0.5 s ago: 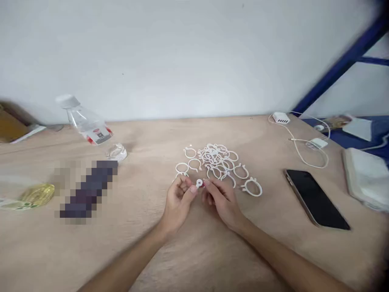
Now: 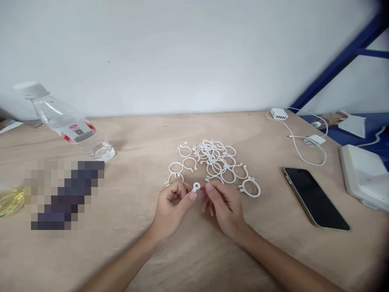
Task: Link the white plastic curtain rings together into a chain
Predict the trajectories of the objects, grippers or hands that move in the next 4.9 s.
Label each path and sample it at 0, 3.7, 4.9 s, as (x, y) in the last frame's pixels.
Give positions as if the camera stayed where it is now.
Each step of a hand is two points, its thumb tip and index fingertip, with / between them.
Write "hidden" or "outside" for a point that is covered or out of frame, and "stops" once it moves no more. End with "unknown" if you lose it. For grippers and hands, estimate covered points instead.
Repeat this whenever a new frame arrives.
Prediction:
white plastic curtain ring: (191, 190) (198, 198) (192, 197)
left hand: (197, 191)/(184, 203) (208, 198)/(193, 203) (199, 190)/(201, 204)
right hand: (207, 184)/(200, 193) (269, 268)/(244, 243) (202, 187)/(201, 200)

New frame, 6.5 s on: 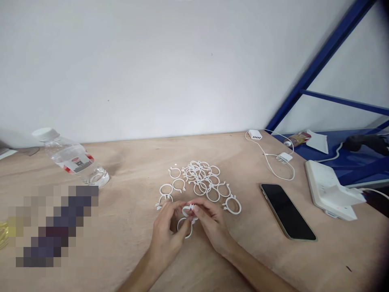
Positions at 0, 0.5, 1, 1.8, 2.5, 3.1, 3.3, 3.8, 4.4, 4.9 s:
white plastic curtain ring: (188, 211) (176, 219) (180, 208) (177, 220) (178, 219) (177, 234) (176, 241) stops
white plastic curtain ring: (165, 201) (165, 201) (165, 201) (165, 201) (165, 201) (166, 200) (167, 199) (176, 212) (179, 214) (177, 216)
left hand: (189, 215)/(187, 206) (180, 215)/(183, 215) (179, 207)/(179, 199) (186, 213)/(179, 226) (184, 213)/(180, 227) (160, 205)/(160, 199) (160, 208)/(160, 203) (173, 214)/(174, 209) (177, 215)/(174, 226) (178, 216)/(179, 221)
right hand: (193, 205)/(187, 205) (184, 216)/(181, 214) (188, 204)/(187, 203) (190, 204)/(185, 215) (187, 207)/(189, 219) (185, 217)/(183, 224) (187, 212)/(184, 215) (181, 214)/(178, 216) (186, 207)/(180, 209) (185, 207)/(181, 204)

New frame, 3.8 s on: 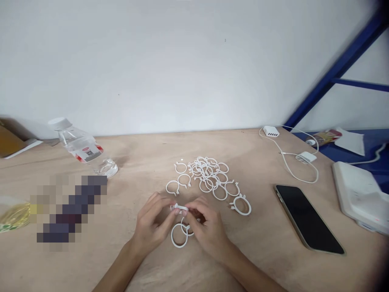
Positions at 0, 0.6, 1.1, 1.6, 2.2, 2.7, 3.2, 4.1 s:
white plastic curtain ring: (181, 208) (183, 209) (180, 211) (177, 214) (177, 216) (173, 234) stops
white plastic curtain ring: (173, 187) (173, 187) (173, 187) (173, 187) (173, 187) (173, 187) (177, 192) (177, 209)
left hand: (176, 209)/(178, 204) (180, 210)/(177, 221) (182, 211)/(183, 217) (182, 215)/(176, 222) (183, 217)/(176, 222) (165, 195)/(169, 185) (176, 200)/(178, 191) (181, 215)/(183, 207)
right hand: (185, 209)/(181, 212) (190, 203)/(184, 204) (190, 203)/(186, 200) (188, 206)/(187, 217) (187, 208)/(187, 216) (194, 205)/(188, 210) (193, 204)/(188, 209) (187, 205)/(182, 203)

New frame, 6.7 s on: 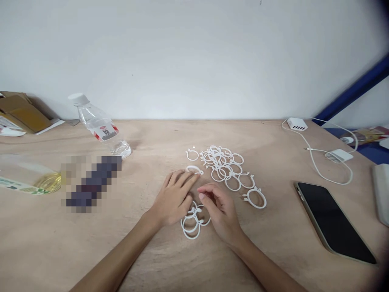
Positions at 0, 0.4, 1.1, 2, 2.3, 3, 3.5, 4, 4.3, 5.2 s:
white plastic curtain ring: (193, 172) (187, 179) (190, 196) (186, 202) (185, 203) (185, 199) stops
white plastic curtain ring: (219, 174) (219, 174) (219, 174) (219, 174) (219, 174) (219, 174) (218, 176) (201, 186) (201, 183) (202, 198)
left hand: (187, 193)/(199, 175) (187, 186)/(192, 189) (197, 202)/(196, 189) (194, 201)/(181, 205) (191, 201)/(181, 206) (198, 204)/(197, 197) (197, 201)/(196, 196) (195, 195)/(198, 185) (195, 196)/(200, 183) (198, 195)/(198, 197)
right hand: (201, 193)/(196, 192) (202, 192)/(198, 190) (199, 190)/(194, 189) (196, 194)/(197, 206) (196, 194)/(199, 208) (208, 187)/(205, 185) (213, 185)/(210, 181) (212, 193)/(202, 186) (206, 192)/(196, 188) (205, 193)/(195, 187)

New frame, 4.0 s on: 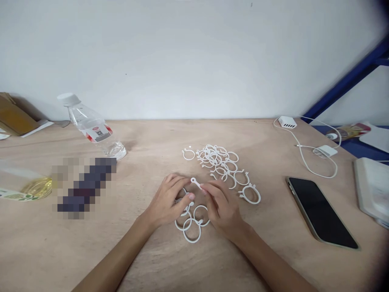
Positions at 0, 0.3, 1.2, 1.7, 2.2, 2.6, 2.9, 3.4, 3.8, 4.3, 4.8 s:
white plastic curtain ring: (198, 185) (199, 182) (200, 196) (195, 187) (191, 192) (187, 194) (187, 195) stops
white plastic curtain ring: (221, 173) (221, 173) (221, 173) (221, 173) (221, 173) (221, 173) (221, 173) (221, 173) (218, 174) (210, 175) (195, 185)
left hand: (193, 194)/(195, 184) (193, 195)/(197, 182) (195, 193)/(196, 196) (191, 188)/(190, 190) (195, 194)/(194, 192) (193, 196)/(183, 200) (193, 196)/(183, 202) (194, 195)/(192, 195) (189, 200)/(199, 190) (189, 192)/(193, 189) (188, 186)/(191, 176)
right hand: (209, 191)/(199, 185) (204, 191)/(194, 187) (202, 191)/(192, 186) (208, 179)/(202, 190) (202, 187)/(197, 193) (199, 189)/(198, 201) (199, 190)/(200, 203) (211, 182)/(211, 173) (211, 182)/(208, 176) (208, 183)/(204, 182) (206, 185)/(202, 181)

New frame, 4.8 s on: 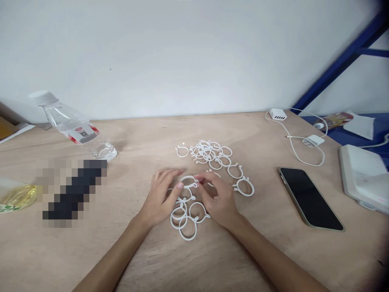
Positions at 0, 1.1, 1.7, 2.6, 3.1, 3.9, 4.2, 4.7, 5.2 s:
white plastic curtain ring: (188, 182) (187, 189) (184, 189) (180, 183) (181, 184) (187, 184) stops
white plastic curtain ring: (214, 178) (214, 178) (214, 178) (214, 176) (214, 176) (193, 176) (189, 179) (188, 181) (187, 191)
left hand: (182, 183)/(185, 173) (190, 193)/(191, 191) (186, 190)/(193, 181) (182, 186)/(189, 178) (182, 185)/(187, 175) (184, 188)/(187, 175) (182, 186)/(187, 184) (183, 188)/(187, 191) (181, 184)/(181, 193)
right hand: (200, 182)/(196, 177) (198, 181)/(192, 182) (194, 182)/(188, 186) (221, 167)/(212, 184) (208, 176)/(209, 170) (200, 180)/(197, 166) (197, 181)/(194, 171) (199, 175)/(194, 176) (196, 179)/(194, 188)

